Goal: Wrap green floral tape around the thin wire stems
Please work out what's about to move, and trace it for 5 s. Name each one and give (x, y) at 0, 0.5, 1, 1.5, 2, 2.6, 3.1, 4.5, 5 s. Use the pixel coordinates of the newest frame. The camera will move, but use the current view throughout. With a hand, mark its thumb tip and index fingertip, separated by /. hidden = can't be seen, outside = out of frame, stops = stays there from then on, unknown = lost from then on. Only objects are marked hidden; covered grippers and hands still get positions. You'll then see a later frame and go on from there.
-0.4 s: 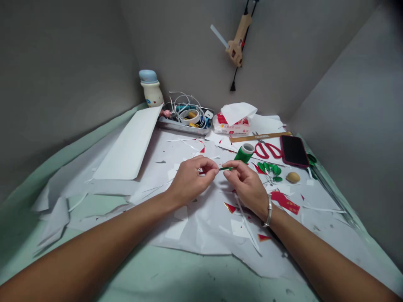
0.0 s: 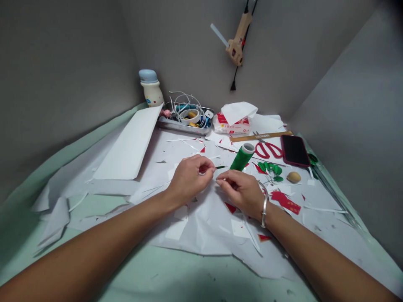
thin wire stem partly wrapped in green: (219, 168) (224, 179) (222, 181) (218, 172) (220, 170) (221, 172) (223, 184) (222, 183) (218, 170)
left hand: (212, 170)/(214, 172) (219, 178)/(222, 180) (216, 180)/(219, 182) (211, 172)/(214, 175) (213, 171)/(217, 175) (215, 173)/(217, 176) (218, 183)/(219, 185) (215, 181)/(217, 184) (211, 172)/(214, 175)
right hand: (220, 182)/(217, 183) (227, 172)/(223, 175) (226, 177)/(222, 178) (221, 186)/(218, 186) (222, 184)/(218, 186) (222, 183)/(219, 184) (227, 178)/(222, 179) (225, 180)/(221, 181) (221, 186)/(217, 188)

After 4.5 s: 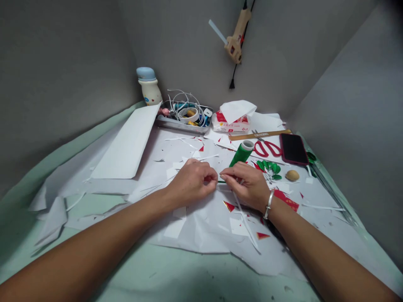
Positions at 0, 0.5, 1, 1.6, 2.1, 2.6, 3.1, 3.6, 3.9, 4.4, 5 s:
thin wire stem partly wrapped in green: (221, 182) (217, 169) (223, 175) (222, 175) (224, 185) (218, 175) (219, 169) (223, 173) (220, 178) (218, 169) (219, 169)
left hand: (213, 180)/(216, 183) (210, 171)/(212, 174) (216, 176)/(218, 179) (216, 176)/(218, 178) (217, 184)/(220, 187) (212, 176)/(215, 178) (212, 170)/(215, 172) (216, 173)/(219, 175) (215, 179)/(217, 181) (211, 170)/(214, 172) (212, 170)/(215, 172)
right hand: (223, 178)/(220, 180) (220, 185)/(215, 187) (223, 178)/(219, 181) (224, 177)/(220, 179) (227, 174)/(223, 176) (221, 184)/(217, 184) (219, 187)/(216, 188) (223, 179)/(219, 180) (224, 180)/(220, 181) (219, 187)/(215, 188) (218, 187)/(215, 189)

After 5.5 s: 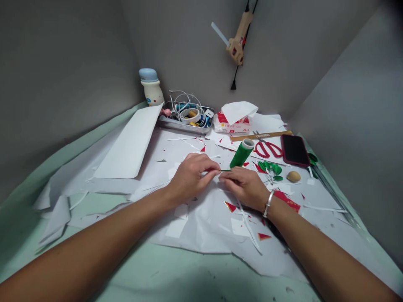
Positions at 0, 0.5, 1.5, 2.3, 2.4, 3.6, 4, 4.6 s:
thin wire stem partly wrapped in green: (224, 171) (226, 180) (225, 179) (225, 186) (226, 182) (224, 185) (222, 170) (224, 172)
left hand: (218, 172)/(219, 173) (222, 179)/(224, 181) (219, 179)/(223, 182) (218, 185)/(223, 189) (219, 180)/(224, 184) (217, 183)/(222, 185) (214, 172)/(218, 173) (217, 172)/(220, 174)
right hand: (224, 180)/(219, 181) (229, 172)/(225, 174) (227, 175)/(222, 177) (227, 175)/(223, 177) (226, 176)/(222, 178) (228, 174)/(223, 176) (222, 186)/(219, 186) (224, 180)/(219, 182)

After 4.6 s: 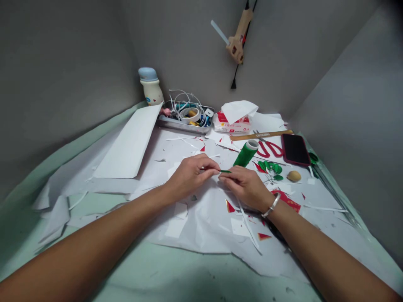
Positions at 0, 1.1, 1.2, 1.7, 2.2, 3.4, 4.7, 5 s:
thin wire stem partly wrapped in green: (224, 171) (226, 183) (226, 178) (226, 183) (220, 176) (220, 176) (222, 176) (225, 174)
left hand: (216, 171)/(220, 173) (220, 180)/(222, 183) (220, 177)/(223, 178) (218, 179)/(222, 183) (214, 175)/(218, 178) (213, 175)/(217, 178) (217, 177)/(219, 179) (218, 173)/(222, 174)
right hand: (224, 180)/(219, 182) (229, 172)/(225, 174) (228, 173)/(224, 174) (230, 172)/(225, 174) (224, 180)/(219, 180) (223, 182)/(219, 181) (225, 180)/(220, 179) (225, 176)/(220, 178)

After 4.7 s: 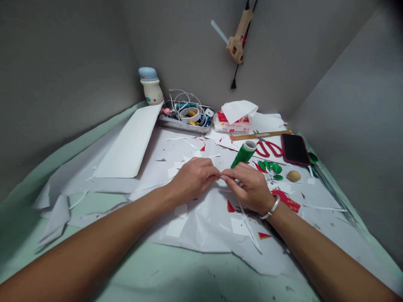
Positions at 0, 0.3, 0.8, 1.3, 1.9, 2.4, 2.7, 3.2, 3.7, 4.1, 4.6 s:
left hand: (217, 176)/(219, 179) (218, 173)/(222, 174) (220, 180)/(224, 183) (214, 175)/(218, 176) (216, 178)/(222, 180) (220, 178)/(223, 179) (211, 170)/(215, 172) (216, 171)/(220, 173) (219, 180)/(223, 182) (211, 173)/(216, 176) (213, 169)/(217, 172)
right hand: (225, 180)/(220, 179) (225, 176)/(220, 178) (229, 171)/(224, 174) (222, 183)/(218, 183) (229, 171)/(225, 175) (228, 172)/(223, 175) (221, 184)/(216, 185) (224, 178)/(219, 179) (229, 170)/(225, 172) (222, 183)/(218, 182) (221, 185)/(216, 186)

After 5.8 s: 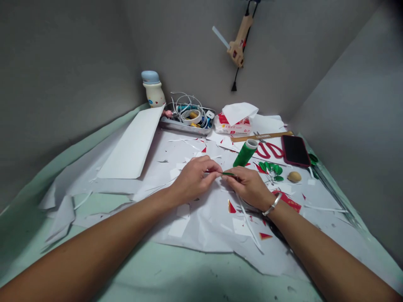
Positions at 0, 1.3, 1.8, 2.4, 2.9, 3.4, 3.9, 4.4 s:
thin wire stem partly wrapped in green: (225, 174) (221, 178) (221, 169) (224, 170) (228, 182) (221, 177) (224, 169) (227, 177)
left hand: (218, 173)/(222, 175) (214, 178)/(218, 181) (212, 170)/(216, 172) (216, 170)/(220, 173) (220, 180)/(224, 183) (215, 176)/(219, 179) (215, 170)/(218, 173) (220, 176)/(223, 177)
right hand: (226, 178)/(221, 179) (225, 181)/(221, 181) (220, 188)/(218, 190) (223, 183)/(219, 185) (230, 172)/(226, 174) (226, 179)/(222, 180) (222, 186)/(218, 188) (228, 175)/(223, 176)

